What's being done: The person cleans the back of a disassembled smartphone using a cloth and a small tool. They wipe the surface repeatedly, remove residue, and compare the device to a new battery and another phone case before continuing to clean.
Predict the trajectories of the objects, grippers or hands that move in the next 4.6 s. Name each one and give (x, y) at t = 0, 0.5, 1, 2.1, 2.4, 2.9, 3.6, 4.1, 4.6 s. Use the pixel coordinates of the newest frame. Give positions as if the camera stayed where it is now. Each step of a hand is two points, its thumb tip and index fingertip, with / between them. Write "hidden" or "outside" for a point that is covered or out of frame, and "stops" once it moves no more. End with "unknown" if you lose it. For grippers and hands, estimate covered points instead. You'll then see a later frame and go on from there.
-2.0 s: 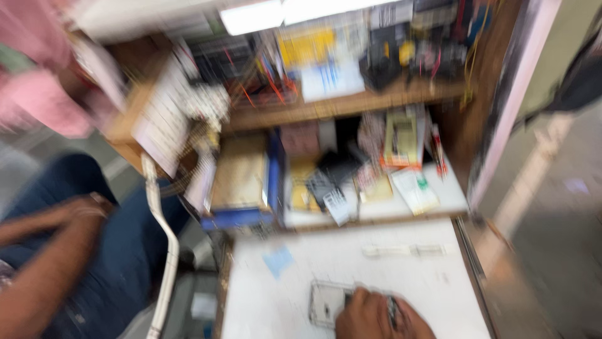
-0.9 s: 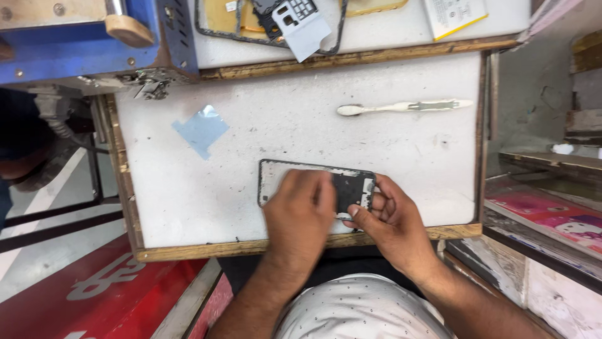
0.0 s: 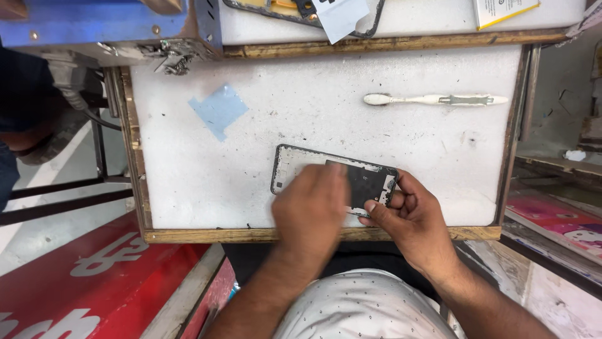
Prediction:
disassembled smartphone frame: (334, 181) (337, 184) (342, 183) (336, 185) (337, 185) (332, 184) (337, 185) (379, 203) (388, 211)
left hand: (338, 169)/(336, 167) (308, 161)/(307, 165) (289, 157)/(287, 160) (346, 154)/(342, 156) (384, 195)/(378, 184) (384, 197)/(381, 183) (280, 156)/(276, 162) (252, 188)/(251, 189) (305, 182)/(291, 164)
right hand: (375, 206)/(373, 182) (375, 206)/(373, 183) (378, 207)/(376, 182) (376, 211)/(376, 180) (377, 210)/(376, 179) (375, 213)/(376, 181) (377, 211)/(378, 186) (427, 227)/(429, 196) (434, 231)/(436, 196)

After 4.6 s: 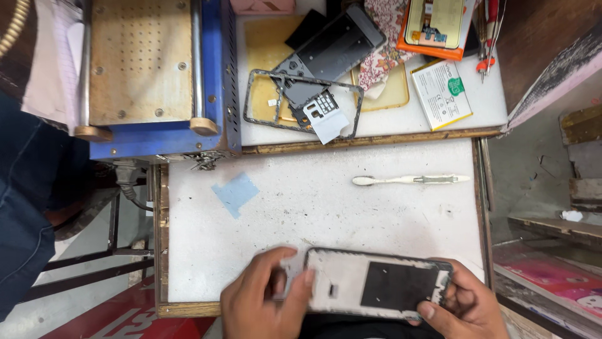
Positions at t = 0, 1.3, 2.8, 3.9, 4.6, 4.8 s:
disassembled smartphone frame: (376, 285) (344, 277) (334, 263) (346, 238) (337, 232) (338, 233)
left hand: (301, 264)/(289, 248) (300, 239)/(295, 235) (394, 282)/(388, 280) (318, 245)/(313, 229) (358, 202)/(355, 191) (355, 202)/(351, 192)
right hand: (423, 302)/(421, 268) (375, 302)/(370, 280) (376, 291)/(368, 280) (372, 245)/(363, 236) (365, 239)/(359, 214) (364, 240)/(361, 211)

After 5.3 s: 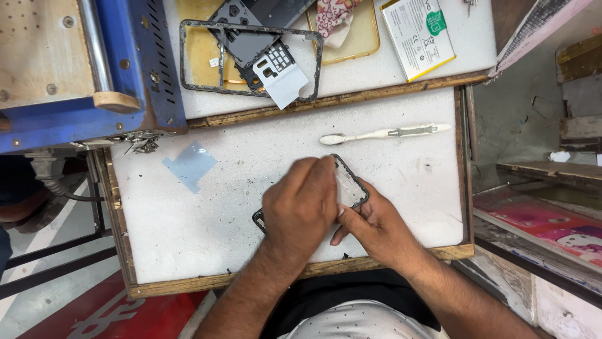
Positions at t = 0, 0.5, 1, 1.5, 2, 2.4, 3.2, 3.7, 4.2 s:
disassembled smartphone frame: (312, 201) (311, 200) (310, 203) (312, 207) (308, 207) (312, 209) (320, 215) (303, 208) (303, 206)
left hand: (335, 170)/(331, 159) (346, 184)/(346, 173) (337, 179)/(335, 175) (328, 170)/(324, 164) (359, 216)/(361, 204) (345, 218)/(352, 210) (268, 222)/(266, 211) (354, 210)/(349, 200) (353, 195)/(346, 191)
right hand: (343, 209)/(343, 175) (342, 209)/(345, 180) (341, 212)/(340, 180) (340, 216)/(339, 183) (342, 212)/(340, 183) (343, 215)/(337, 188) (365, 234)/(353, 194) (350, 224)/(338, 193) (344, 223)/(341, 191)

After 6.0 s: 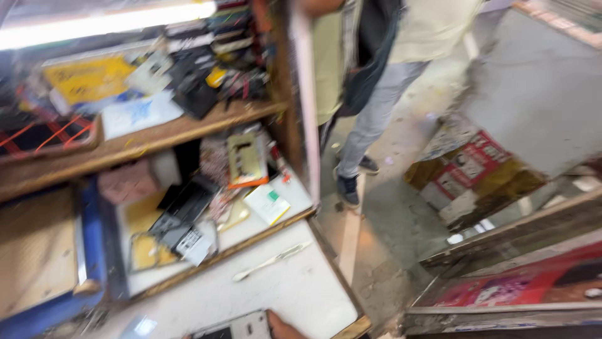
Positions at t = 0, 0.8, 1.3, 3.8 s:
left hand: (200, 308)/(195, 314) outside/(187, 337) (192, 335)/(190, 333) outside

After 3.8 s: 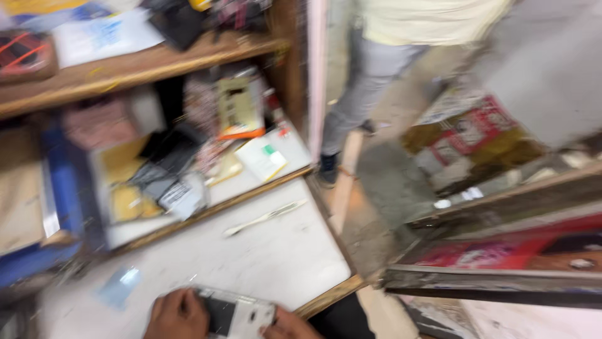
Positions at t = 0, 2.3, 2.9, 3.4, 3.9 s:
disassembled smartphone frame: (230, 315) (227, 240) (223, 276) (227, 265) (226, 267)
left hand: (190, 289)/(188, 287) (235, 241)/(235, 230) (226, 251)/(220, 245) (231, 243)/(225, 237) (231, 246)/(225, 241)

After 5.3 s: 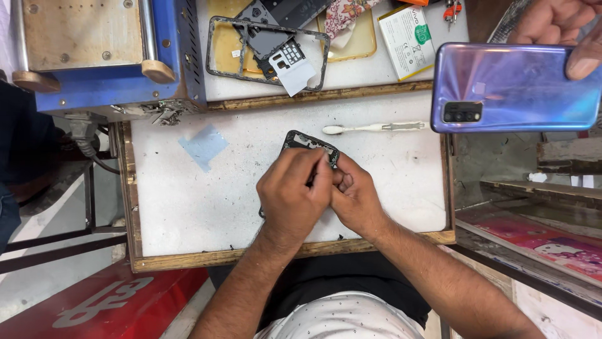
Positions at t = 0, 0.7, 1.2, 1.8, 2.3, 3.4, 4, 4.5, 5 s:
disassembled smartphone frame: (299, 179) (298, 179) (299, 178) (302, 179) (301, 178) (301, 179) (299, 178) (306, 187) (324, 200)
small metal scraping blade: (312, 175) hidden hidden hidden (309, 181) hidden hidden hidden (258, 213)
left hand: (325, 159)/(322, 152) (328, 158)/(325, 152) (332, 159)/(329, 152) (328, 164)/(331, 155) (322, 159)/(316, 152) (331, 156)/(324, 150) (335, 160)/(332, 153) (299, 184)/(303, 175) (259, 218)/(259, 204)
right hand: (319, 180)/(316, 160) (317, 183)/(316, 159) (317, 180)/(316, 166) (322, 183)/(318, 170) (320, 183)/(314, 161) (320, 183)/(317, 166) (320, 183)/(317, 172) (323, 186)/(318, 152) (291, 173)/(289, 167)

